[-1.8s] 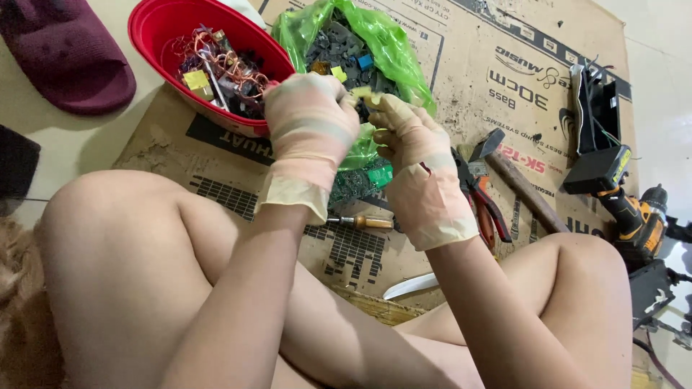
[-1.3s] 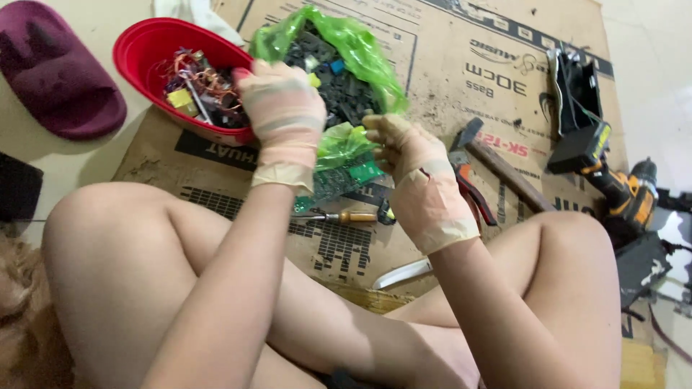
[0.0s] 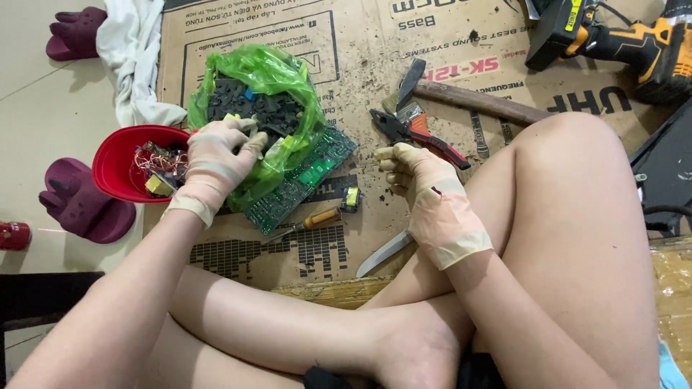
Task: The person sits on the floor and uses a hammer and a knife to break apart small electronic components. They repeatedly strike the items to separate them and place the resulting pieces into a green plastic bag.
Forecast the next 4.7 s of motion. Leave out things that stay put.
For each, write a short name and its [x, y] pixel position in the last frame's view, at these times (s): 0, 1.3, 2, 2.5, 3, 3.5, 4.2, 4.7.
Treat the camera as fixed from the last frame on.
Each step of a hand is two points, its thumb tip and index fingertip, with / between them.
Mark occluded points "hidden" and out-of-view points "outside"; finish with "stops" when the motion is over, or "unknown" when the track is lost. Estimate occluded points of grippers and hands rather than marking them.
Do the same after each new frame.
small black transformer with yellow tape: [350, 199] [329, 187] [316, 202] [316, 196] [324, 188] [312, 211] [312, 209] [322, 201]
left hand: [262, 144]/[251, 146] [316, 186]/[314, 193] [317, 221]/[311, 205] [323, 185]/[298, 170] [329, 185]/[294, 158] [326, 217]/[287, 167] [331, 212]/[308, 175] [316, 219]/[299, 179]
right hand: [390, 144]/[384, 149] [345, 160]/[345, 178] [308, 234]/[305, 182] [307, 224]/[310, 173] [316, 213]/[319, 164] [315, 200]/[313, 181] [311, 207]/[314, 174] [306, 222]/[322, 141]

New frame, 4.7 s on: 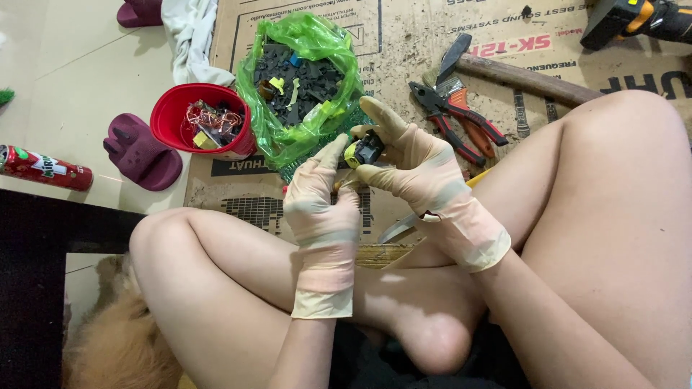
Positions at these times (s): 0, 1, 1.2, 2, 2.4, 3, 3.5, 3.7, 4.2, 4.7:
wooden-handled screwdriver: hidden [355, 178] [312, 196] hidden hidden hidden hidden hidden hidden hidden
small black transformer with yellow tape: [363, 150] [399, 174] [402, 176] [402, 176] [402, 176] [402, 176] [402, 176] [402, 176] [407, 176] [389, 143]
left hand: [354, 179]/[342, 136] [365, 181]/[352, 170] [376, 186]/[364, 174] [361, 100]/[354, 113] [366, 92]/[377, 113] [389, 93]/[401, 122] [424, 111]/[420, 132] [409, 105]/[407, 124] [422, 112]/[415, 132] [378, 82]/[384, 94]
right hand: [346, 177]/[367, 100] [397, 156]/[418, 163] [421, 152]/[421, 168] [431, 132]/[428, 137] [426, 132]/[425, 135] [427, 137]/[426, 141] [428, 132]/[427, 136] [436, 128]/[430, 132] [405, 201]/[417, 171] [392, 162]/[393, 139]

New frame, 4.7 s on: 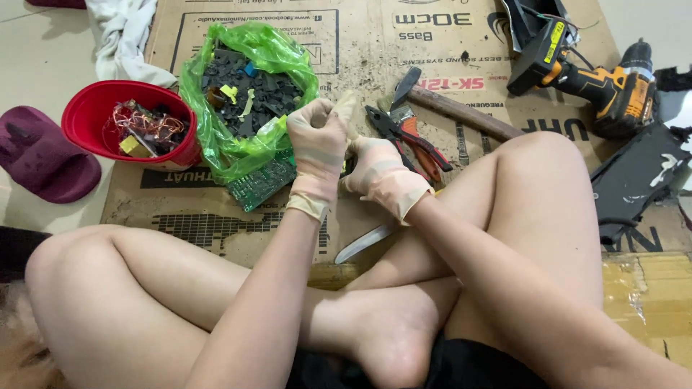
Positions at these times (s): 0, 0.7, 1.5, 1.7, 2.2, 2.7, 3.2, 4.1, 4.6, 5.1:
wooden-handled hammer: [458, 111] [458, 111] [506, 88] [461, 174] [477, 112] [501, 182] [457, 176] [505, 77] [466, 125] [466, 125]
wooden-handled screwdriver: hidden [364, 126] [349, 123] [355, 120] [373, 122] [382, 124] [377, 127] [364, 132] [246, 162] [275, 160]
small black transformer with yellow tape: [349, 165] [394, 138] hidden hidden hidden hidden hidden hidden [323, 188] [323, 188]
left hand: [343, 107]/[349, 120] [378, 107]/[376, 132] [365, 114]/[362, 135] [368, 114]/[366, 133] [383, 114]/[385, 129] [391, 120]/[397, 126] [387, 124]/[391, 132] [376, 121]/[381, 137] [256, 132]/[269, 151] [347, 155]/[333, 137]
right hand: [346, 184]/[346, 162] [378, 161]/[393, 136] [467, 69]/[463, 60] [405, 109]/[422, 114] [408, 65]/[439, 65] [429, 117]/[448, 139] [407, 74]/[432, 72] [425, 54]/[444, 57] [441, 80]/[453, 69] [459, 49]/[438, 58]

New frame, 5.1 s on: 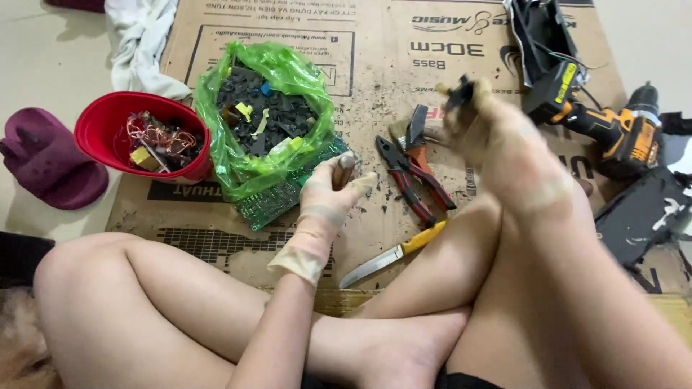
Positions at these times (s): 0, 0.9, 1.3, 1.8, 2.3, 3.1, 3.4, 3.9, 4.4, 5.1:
wooden-handled screwdriver: [309, 172] [377, 166] stops
black transformer fragment: [461, 94] [400, 244] [359, 249] [388, 265] [349, 269] [334, 248] [307, 235] [301, 230] [354, 234] [368, 237]
left hand: [366, 176]/[351, 157] [417, 288]/[399, 242] [357, 256]/[373, 232] [368, 274]/[386, 228] [334, 261]/[366, 219] [313, 237]/[323, 230] [307, 240]/[301, 221] [306, 237]/[297, 212] [371, 251]/[354, 212] [372, 256]/[369, 226]
right hand: [487, 85]/[464, 90] [409, 253]/[402, 231] [392, 274]/[375, 239] [412, 280]/[396, 251] [397, 284]/[372, 254] [476, 236]/[398, 211] [397, 207]/[364, 191] [339, 203]/[321, 207] [363, 237]/[370, 239] [367, 234]/[370, 259]

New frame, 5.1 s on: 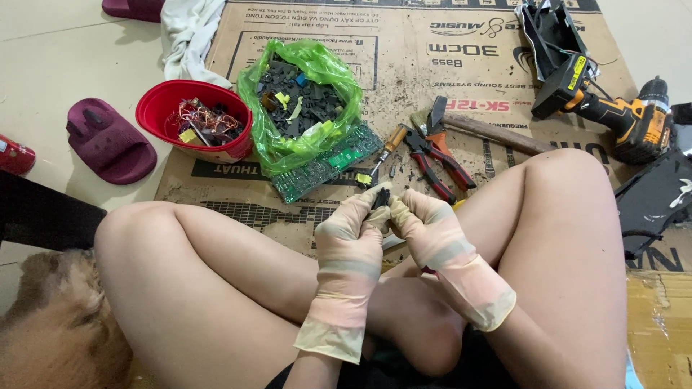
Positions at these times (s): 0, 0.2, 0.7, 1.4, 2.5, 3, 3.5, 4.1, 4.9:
wooden-handled screwdriver: [386, 152] [386, 152] [386, 152] [386, 152] [386, 152] [386, 152] [386, 152] [386, 152] [365, 162]
black transformer fragment: [382, 199] [360, 203] hidden hidden hidden hidden hidden hidden hidden
left hand: [386, 211]/[383, 185] [364, 212]/[366, 195] [241, 141]/[209, 113] [508, 165]/[520, 136] [507, 173]/[518, 156] [504, 170]/[511, 155] [502, 173]/[509, 159] [318, 193]/[317, 188] [322, 194]/[323, 190]
right hand: [380, 199]/[383, 222] [368, 212]/[375, 231] [372, 216]/[374, 226] [651, 229]/[649, 225] [631, 232]/[629, 241] [622, 261]/[626, 250] [596, 249]/[600, 240] [535, 173]/[523, 159] [371, 177]/[375, 170]

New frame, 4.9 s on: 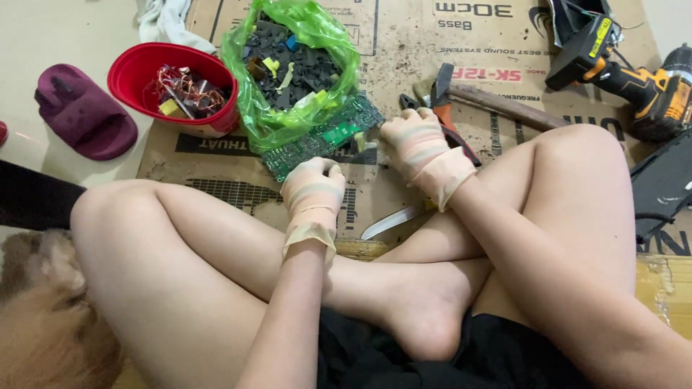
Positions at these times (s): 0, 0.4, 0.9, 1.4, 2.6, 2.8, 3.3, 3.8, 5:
wooden-handled screwdriver: [378, 135] hidden hidden hidden [401, 159] [446, 147] [435, 156] [437, 152] [308, 46]
small black transformer with yellow tape: [360, 140] [374, 129] [370, 147] [363, 149] [374, 155] [381, 155] [379, 162] [386, 162] [339, 161]
left hand: [334, 168]/[334, 164] [350, 129]/[356, 128] [384, 154]/[373, 139] [352, 134]/[357, 136] [385, 157]/[374, 158] [384, 162]/[380, 155] [361, 144]/[388, 166] [371, 150]/[392, 170] [326, 158]/[339, 155]
right hand: [384, 151]/[389, 144] [385, 136]/[387, 160] [387, 167]/[386, 183] [381, 178]/[380, 174] [391, 164]/[389, 157] [406, 145]/[409, 140] [376, 163]/[383, 142] [387, 153]/[391, 139] [273, 64]/[268, 78]

